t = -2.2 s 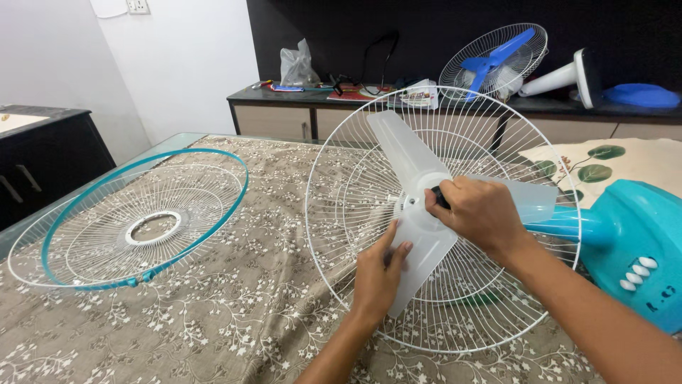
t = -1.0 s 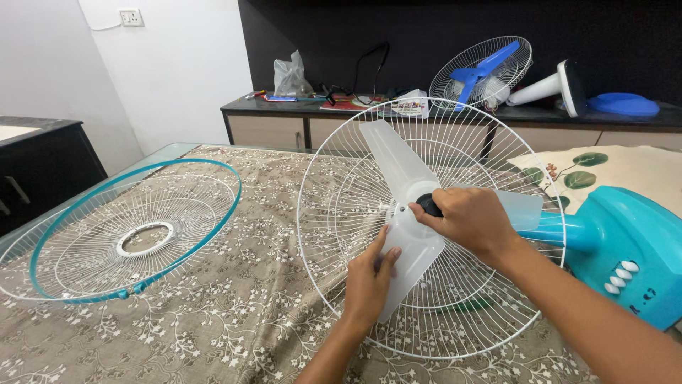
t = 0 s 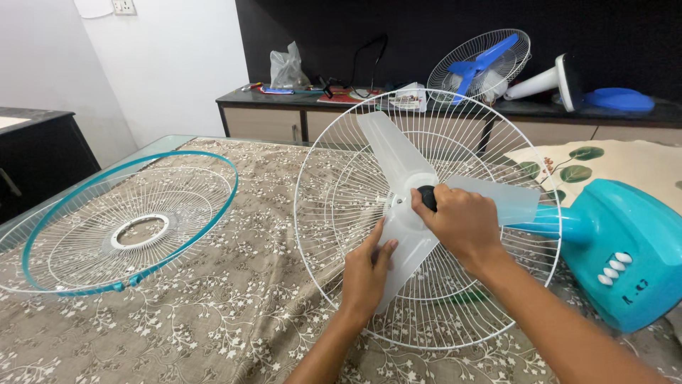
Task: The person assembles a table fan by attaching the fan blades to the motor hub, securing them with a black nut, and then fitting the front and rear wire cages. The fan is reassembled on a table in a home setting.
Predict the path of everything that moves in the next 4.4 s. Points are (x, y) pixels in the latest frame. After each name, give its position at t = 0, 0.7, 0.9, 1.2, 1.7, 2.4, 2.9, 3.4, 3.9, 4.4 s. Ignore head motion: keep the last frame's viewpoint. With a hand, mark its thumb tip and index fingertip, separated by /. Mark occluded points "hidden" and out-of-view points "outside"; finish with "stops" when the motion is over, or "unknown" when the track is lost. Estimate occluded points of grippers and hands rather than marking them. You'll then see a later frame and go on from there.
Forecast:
left hand: (395, 243)/(381, 215) (395, 244)/(383, 217) (396, 243)/(384, 216) (400, 243)/(385, 219) (399, 244)/(386, 218) (390, 241)/(381, 215) (429, 280)/(414, 276) (389, 232)/(380, 231) (389, 236)/(379, 224) (398, 240)/(384, 221)
right hand: (412, 194)/(441, 209) (411, 205)/(448, 208) (410, 200)/(444, 207) (410, 188)/(437, 209) (410, 191)/(440, 209) (407, 199)/(442, 211) (447, 238)/(465, 245) (434, 260)/(445, 260) (437, 262)/(457, 240) (436, 263)/(448, 240)

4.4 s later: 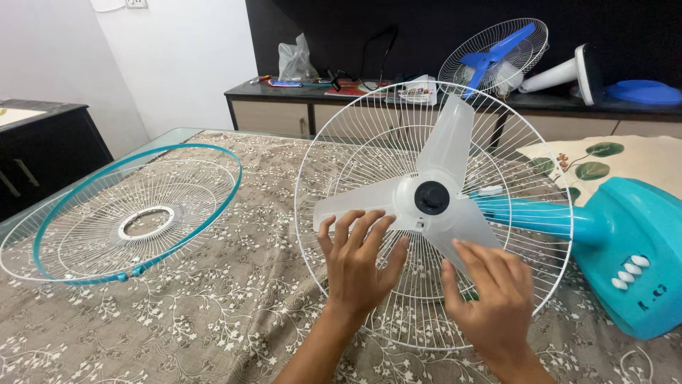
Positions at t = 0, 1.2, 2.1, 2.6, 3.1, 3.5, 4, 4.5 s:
teal plastic rim ring: (139, 212) (139, 212) (139, 212) (142, 210) (167, 212) (213, 198) (221, 198) (209, 212)
left hand: (405, 240)/(390, 220) (412, 248)/(398, 224) (278, 225)/(252, 209) (199, 257)/(184, 230) (220, 246)/(213, 239) (233, 257)/(219, 243) (236, 248)/(233, 248) (253, 249)/(244, 244)
right hand: (444, 265)/(458, 241) (438, 265)/(464, 228) (430, 281)/(436, 250) (443, 274)/(455, 250) (442, 275)/(455, 253) (436, 280)/(449, 254) (424, 280)/(434, 252) (367, 312)/(360, 282)

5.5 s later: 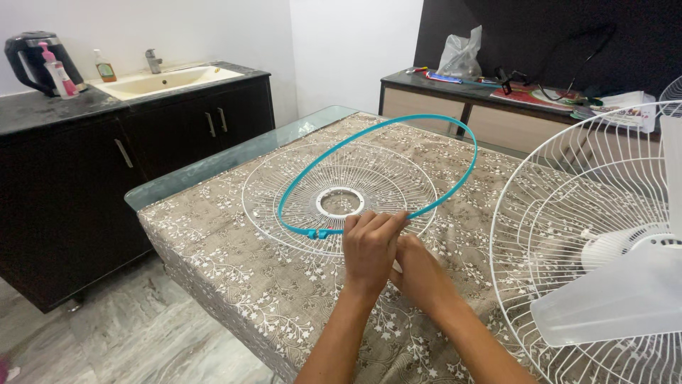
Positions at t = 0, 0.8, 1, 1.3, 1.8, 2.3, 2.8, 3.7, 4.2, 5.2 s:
teal plastic rim ring: (377, 175) (306, 142) (325, 159) (299, 159) (312, 169) (355, 205) (366, 206) stops
white wire front cage: (340, 202) (377, 184) (404, 170) (445, 150) (620, 150) outside outside (648, 256) (671, 227) outside
left hand: (404, 224)/(405, 213) (372, 210)/(370, 198) (367, 210)/(363, 200) (361, 210)/(354, 200) (369, 212)/(363, 204) (403, 248)/(400, 241) (463, 228)/(473, 213) (514, 226)/(519, 219) (488, 176)/(483, 157) (515, 139)/(474, 110)
right hand: (385, 269)/(386, 251) (420, 254)/(409, 250) (444, 244)/(431, 242) (500, 243)/(486, 243) outside/(653, 298) outside outside outside outside outside

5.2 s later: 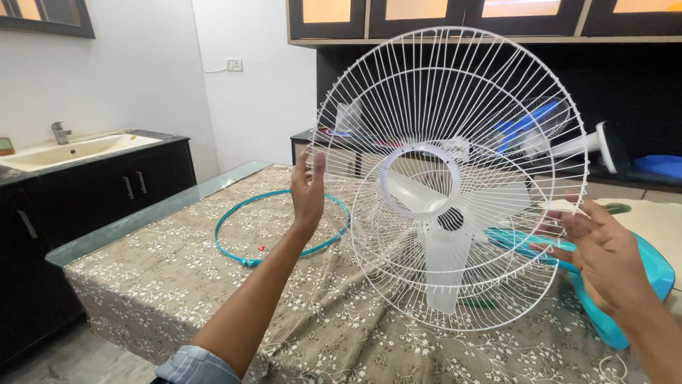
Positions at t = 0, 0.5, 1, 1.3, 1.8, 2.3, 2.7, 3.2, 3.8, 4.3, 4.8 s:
black blade nut: (450, 219) (450, 219) (450, 219) (450, 219) (450, 219) (450, 219) (450, 219) (450, 219) (450, 219) (445, 209) (449, 196)
translucent white fan blades: (449, 222) (449, 222) (449, 222) (449, 222) (449, 222) (449, 222) (449, 222) (449, 222) (449, 222) (444, 214) (449, 203)
white wire front cage: (420, 181) (443, 213) (448, 214) (447, 211) (447, 207) (446, 208) (445, 206) (444, 207) (445, 206) (446, 208) (456, 189)
left hand: (320, 156)/(311, 146) (357, 205)/(344, 191) (358, 208)/(347, 190) (359, 209)/(346, 192) (367, 224)/(349, 199) (361, 227)/(347, 205) (359, 226)/(348, 204) (358, 226)/(348, 204) (358, 225)/(348, 204) (358, 226)/(348, 205) (373, 208)/(353, 190)
right hand: (564, 227)/(564, 198) (561, 236)/(551, 228) (554, 239)/(561, 238) (537, 248)/(558, 235) (519, 255)/(550, 234) (529, 254)/(552, 238) (531, 256)/(554, 237) (528, 256)/(551, 236) (539, 256)/(551, 235) (549, 255)/(547, 235) (551, 238)/(556, 221)

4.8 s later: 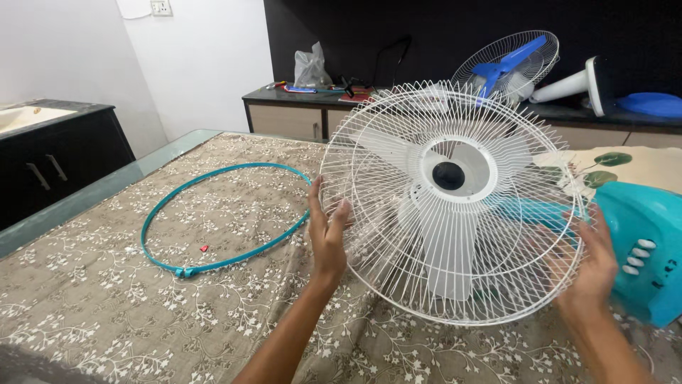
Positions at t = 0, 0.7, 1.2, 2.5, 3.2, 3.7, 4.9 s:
black blade nut: (448, 176) (441, 159) (443, 162) (447, 155) (446, 159) (443, 157) (447, 162)
white wire front cage: (458, 169) (448, 161) (450, 161) (450, 155) (452, 159) (452, 157) (451, 164)
left hand: (346, 206)/(317, 179) (348, 162)/(319, 162) (354, 169)/(324, 164) (330, 135)/(329, 139) (330, 137)/(325, 142) (328, 131)/(322, 140) (326, 131)/(329, 157)
right hand: (587, 227)/(588, 201) (584, 165)/(559, 167) (584, 175)/(565, 177) (582, 165)/(568, 165) (603, 155)/(580, 163) (606, 152)/(577, 160) (583, 148)/(576, 154)

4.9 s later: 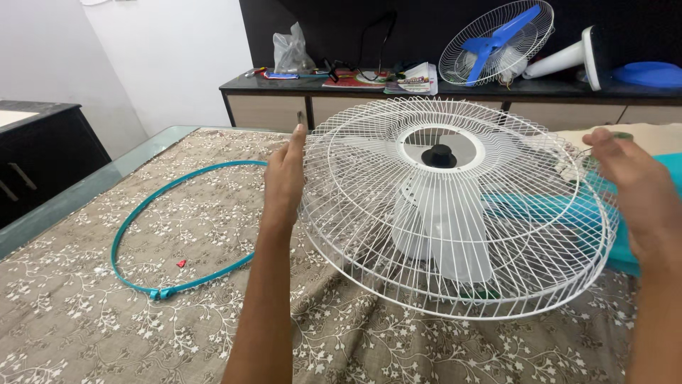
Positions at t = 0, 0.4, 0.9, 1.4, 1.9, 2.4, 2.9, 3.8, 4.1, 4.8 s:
black blade nut: (439, 157) (437, 151) (439, 147) (440, 145) (435, 143) (434, 149) (437, 149) (436, 144) (435, 144) (438, 151)
white wire front cage: (443, 160) (441, 154) (440, 148) (440, 146) (435, 143) (436, 147) (438, 147) (436, 143) (435, 143) (438, 150)
teal fan body with rear cage: (549, 211) (547, 207) (546, 206) (545, 205) (543, 210) (547, 214) (551, 215) (547, 218) (545, 219) (543, 225)
left hand: (296, 130)/(305, 158) (275, 135)/(295, 138) (290, 138)/(296, 128) (310, 140)/(308, 138) (301, 143)/(324, 140) (304, 145)/(307, 149) (318, 150)/(296, 143) (317, 149)/(318, 143) (317, 147)/(315, 140) (317, 145)/(306, 141)
right hand: (600, 135)/(587, 141) (618, 142)/(589, 136) (620, 146)/(584, 148) (585, 166)/(580, 151) (591, 156)/(586, 147) (573, 155)/(574, 152) (610, 151)/(625, 143) (613, 179)/(635, 160) (608, 181)/(629, 159) (608, 138)/(574, 152)

